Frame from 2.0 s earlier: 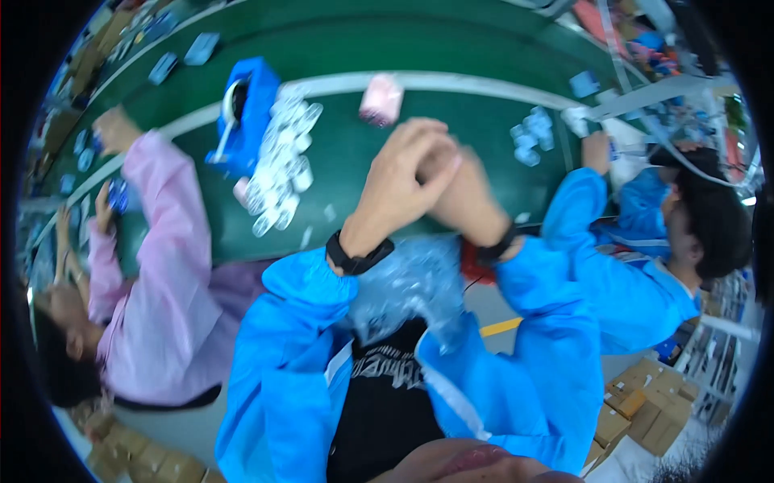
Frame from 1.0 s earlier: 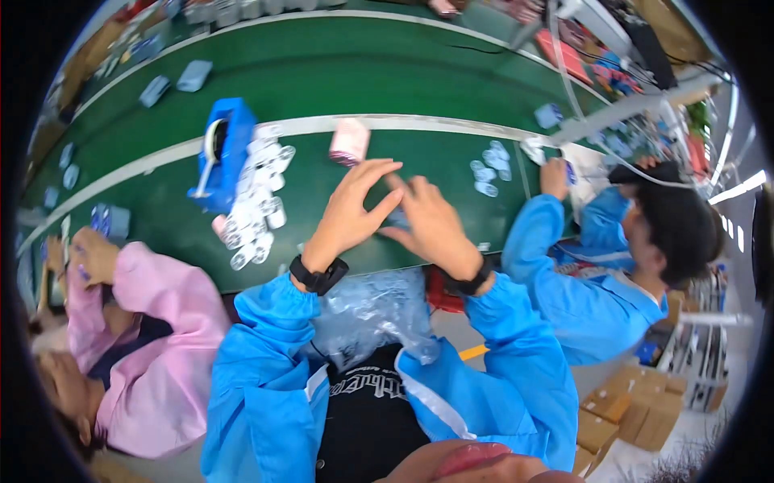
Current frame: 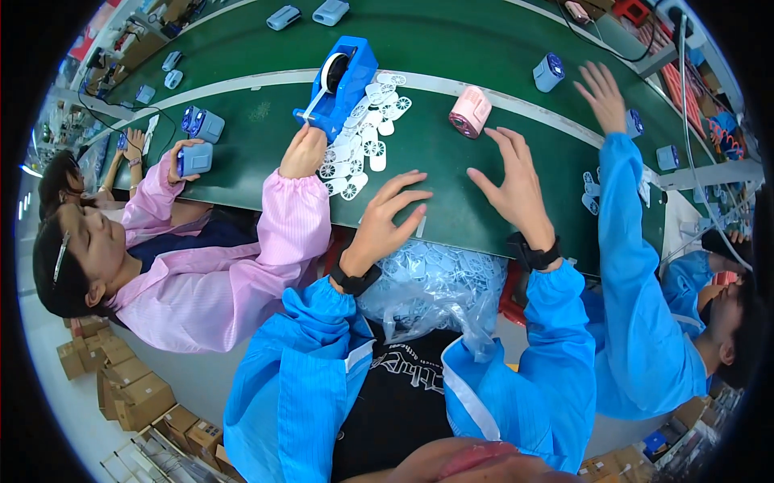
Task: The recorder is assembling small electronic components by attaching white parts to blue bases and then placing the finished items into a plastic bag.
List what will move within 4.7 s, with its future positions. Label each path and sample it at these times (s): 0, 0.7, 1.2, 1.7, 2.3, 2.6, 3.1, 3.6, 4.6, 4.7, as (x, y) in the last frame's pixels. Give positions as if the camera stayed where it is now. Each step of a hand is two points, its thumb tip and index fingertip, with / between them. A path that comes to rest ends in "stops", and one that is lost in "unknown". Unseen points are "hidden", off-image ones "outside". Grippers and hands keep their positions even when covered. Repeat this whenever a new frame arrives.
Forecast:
left hand: (422, 213)/(429, 198) (379, 180)/(340, 142) (396, 172)/(367, 134) unknown
right hand: (475, 157)/(494, 114) (471, 131)/(496, 86) (373, 132)/(383, 96) (374, 125)/(376, 92) (385, 129)/(384, 93) (388, 129)/(384, 95) (384, 132)/(378, 110) (397, 125)/(389, 106) (473, 160)/(466, 158) (474, 159)/(467, 158)

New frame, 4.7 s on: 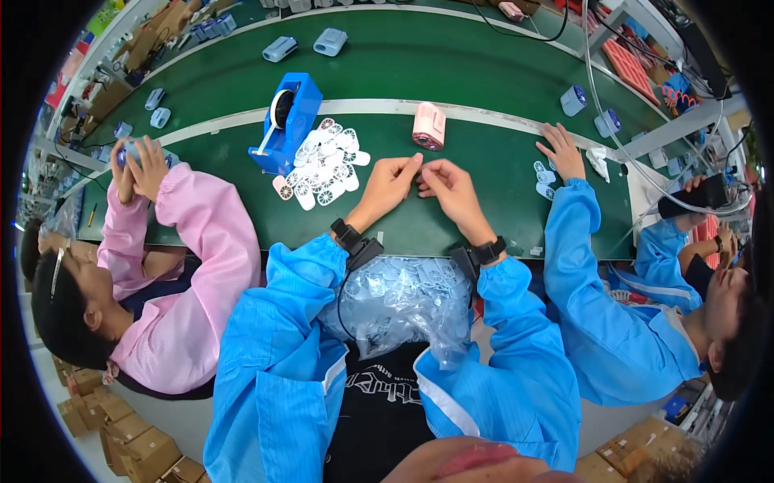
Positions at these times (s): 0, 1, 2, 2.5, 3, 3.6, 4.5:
left hand: (419, 157)/(414, 183) (382, 317)/(377, 297) (390, 275)/(389, 269) (380, 266)/(381, 260) (374, 259)/(375, 255) (379, 244)/(376, 245) (380, 236)/(374, 245)
right hand: (425, 170)/(419, 170) (421, 353)/(405, 335) (400, 283)/(390, 244) (387, 285)/(378, 266) (392, 284)/(381, 275) (412, 300)/(381, 294) (420, 298)/(405, 266)

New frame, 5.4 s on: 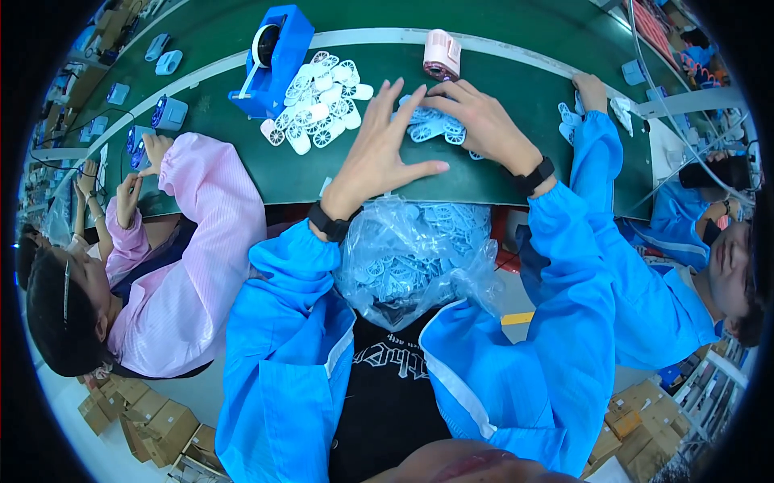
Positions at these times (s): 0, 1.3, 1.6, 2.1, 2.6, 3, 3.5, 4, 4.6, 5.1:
pink mini fan body: (441, 56) (429, 46) (427, 52) (423, 41) (425, 51) stops
bunch of light blue grille covers: (435, 124) (452, 123) (452, 125) (452, 125) (452, 125) (434, 116) stops
left hand: (444, 168)/(421, 91) (449, 171)/(437, 104) (448, 171)/(437, 104) (448, 171)/(437, 104) (449, 171)/(437, 103) (449, 167)/(437, 99) (446, 170)/(434, 100) (379, 250)/(375, 234) (368, 233)/(360, 237) (368, 219)/(360, 227)
right hand: (454, 130)/(425, 104) (424, 74)/(429, 24) (423, 79)/(427, 28) (419, 69)/(422, 19) (436, 69)/(446, 18) (445, 130)/(452, 87) (481, 165)/(477, 140) (398, 288)/(375, 253) (364, 271)/(354, 258) (371, 262)/(361, 242)

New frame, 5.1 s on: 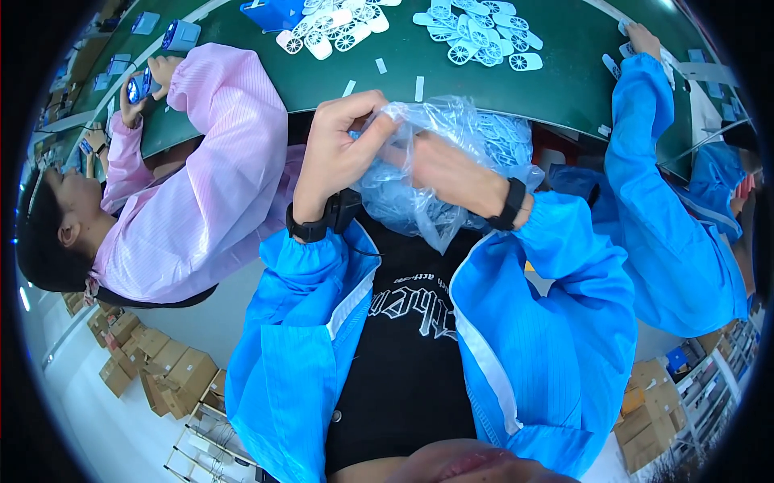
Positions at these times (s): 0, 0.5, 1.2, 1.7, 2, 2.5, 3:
clear plastic bag of blue parts: (438, 169) (430, 160) (431, 158) (434, 164) (456, 179) stops
bunch of light blue grille covers: (480, 31) (480, 31) (480, 31) (480, 31) (480, 31) (496, 59) (498, 62)
bunch of light blue grille covers: hidden (459, 141) (476, 104) (507, 76) (530, 17) (504, 17) (504, 27)
left hand: (397, 118)/(387, 128) (398, 90)/(395, 103) (396, 78)/(397, 92) (403, 86)/(415, 81) (406, 205)/(445, 185) (508, 86)/outside (499, 86)/(489, 10)
right hand: (398, 178)/(387, 155) (438, 165)/(436, 127) (450, 138)/(459, 87) (493, 87)/(494, 46) (514, 13)/outside (489, 24)/outside (501, 41)/(497, 5)

